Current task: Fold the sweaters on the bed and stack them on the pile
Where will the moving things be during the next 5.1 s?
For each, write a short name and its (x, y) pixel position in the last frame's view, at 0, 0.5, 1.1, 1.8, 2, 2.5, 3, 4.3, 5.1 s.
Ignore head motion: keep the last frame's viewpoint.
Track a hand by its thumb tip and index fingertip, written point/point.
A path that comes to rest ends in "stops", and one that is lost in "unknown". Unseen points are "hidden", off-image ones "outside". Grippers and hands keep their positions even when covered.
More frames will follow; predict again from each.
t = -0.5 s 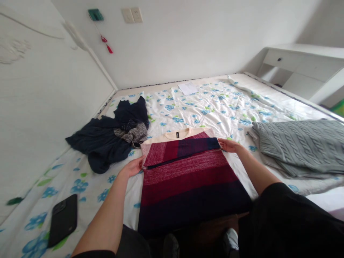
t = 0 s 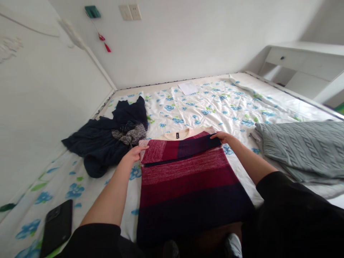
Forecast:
burgundy, cream and navy striped sweater: (188, 179) (188, 176) (189, 184) (192, 183) (190, 182) (191, 182) (191, 180) (195, 187) (193, 183)
left hand: (152, 147)/(150, 145) (135, 178)/(135, 173) (144, 208)/(141, 202) (154, 186)/(145, 187) (155, 176)/(147, 179) (156, 171)/(151, 169) (153, 170)/(149, 167) (154, 237)/(152, 238) (182, 224)/(180, 221)
right hand: (208, 139)/(209, 136) (232, 158)/(231, 154) (227, 175)/(230, 172) (229, 165)/(234, 164) (226, 159)/(231, 160) (222, 156)/(225, 155) (227, 155)/(230, 152) (251, 204)/(262, 202) (221, 209)/(219, 202)

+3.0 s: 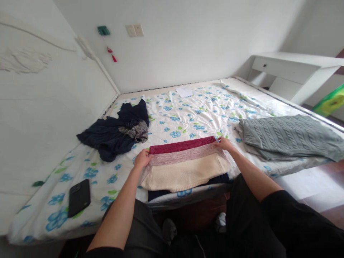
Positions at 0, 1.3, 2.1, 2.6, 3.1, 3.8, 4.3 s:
left hand: (153, 155)/(150, 153) (155, 198)/(153, 200) (175, 191)/(174, 190) (173, 186)/(171, 190) (173, 188)/(172, 191) (174, 191)/(175, 191) (165, 155)/(165, 151)
right hand: (214, 144)/(217, 142) (230, 178)/(237, 175) (206, 181)/(205, 177) (215, 177)/(205, 173) (209, 177)/(206, 179) (211, 181)/(207, 180) (206, 179)/(206, 180)

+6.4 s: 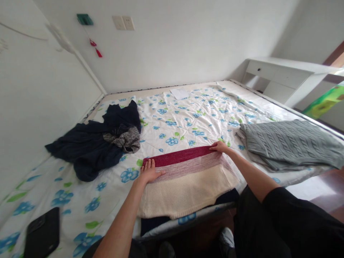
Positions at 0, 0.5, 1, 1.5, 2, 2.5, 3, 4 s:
burgundy, cream and navy striped sweater: (187, 185) (187, 181) (187, 181) (188, 181) (186, 181) (186, 181) (184, 181) (184, 175)
left hand: (165, 171)/(152, 160) (164, 171)/(152, 160) (164, 170)/(152, 160) (165, 169)/(152, 159) (166, 170)/(153, 160) (166, 169)/(153, 159) (152, 162)/(151, 160) (149, 154)/(145, 154)
right hand: (209, 148)/(211, 148) (211, 144)/(213, 142) (210, 148)/(214, 148) (211, 148)/(217, 149) (181, 158)/(181, 147) (178, 163)/(177, 153) (206, 150)/(208, 140) (212, 142)/(213, 141)

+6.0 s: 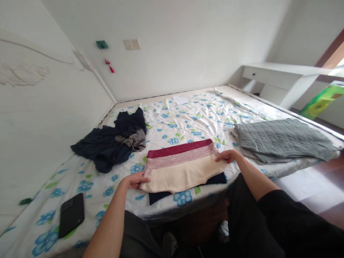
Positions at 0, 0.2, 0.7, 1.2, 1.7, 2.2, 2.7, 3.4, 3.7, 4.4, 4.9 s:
left hand: (154, 181)/(151, 176) (152, 200)/(147, 197) (153, 206)/(141, 204) (156, 194)/(153, 192) (152, 182)/(156, 182) (148, 177)/(146, 177) (144, 177)/(143, 175) (174, 190)/(174, 189) (173, 195)/(173, 194) (170, 160)/(166, 154) (163, 156)/(158, 150)
right hand: (214, 163)/(215, 160) (221, 174)/(223, 170) (225, 179)/(228, 174) (224, 173)/(225, 171) (215, 174)/(211, 173) (216, 166)/(214, 166) (221, 169)/(217, 164) (206, 183)/(203, 182) (205, 186)/(205, 184) (204, 187)/(202, 184) (186, 163)/(185, 163)

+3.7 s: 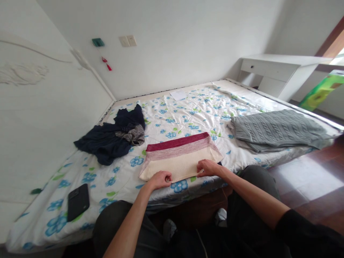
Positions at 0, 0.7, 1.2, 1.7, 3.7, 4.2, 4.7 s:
burgundy, cream and navy striped sweater: (180, 157) (179, 159) (179, 159) (179, 159) (193, 158) (273, 106) (268, 129)
left hand: (169, 184)/(169, 184) (167, 153)/(163, 148) (160, 150)/(155, 144) (159, 150)/(155, 144) (154, 150)/(151, 146) (248, 112)/(239, 112) (168, 160)/(165, 159)
right hand: (199, 176)/(199, 174) (199, 177)/(197, 174) (182, 155)/(181, 155) (168, 150)/(170, 143) (257, 136)/(254, 134) outside (262, 137)/(262, 139)

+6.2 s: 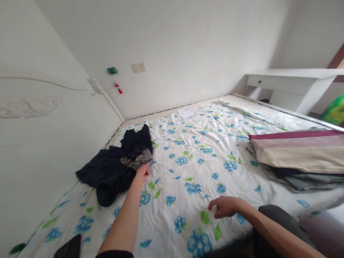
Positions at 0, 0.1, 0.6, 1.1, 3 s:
mottled gray and navy sweater: (137, 154) (137, 149) (121, 136) (199, 219) (197, 221)
left hand: (154, 154)/(151, 159) (151, 146)/(147, 151) outside/(27, 24) (164, 200)/(162, 196) (155, 207)/(156, 193)
right hand: (217, 220)/(209, 212) (217, 219)/(209, 212) (214, 224)/(203, 211) (216, 202)/(217, 197) (227, 201)/(220, 186)

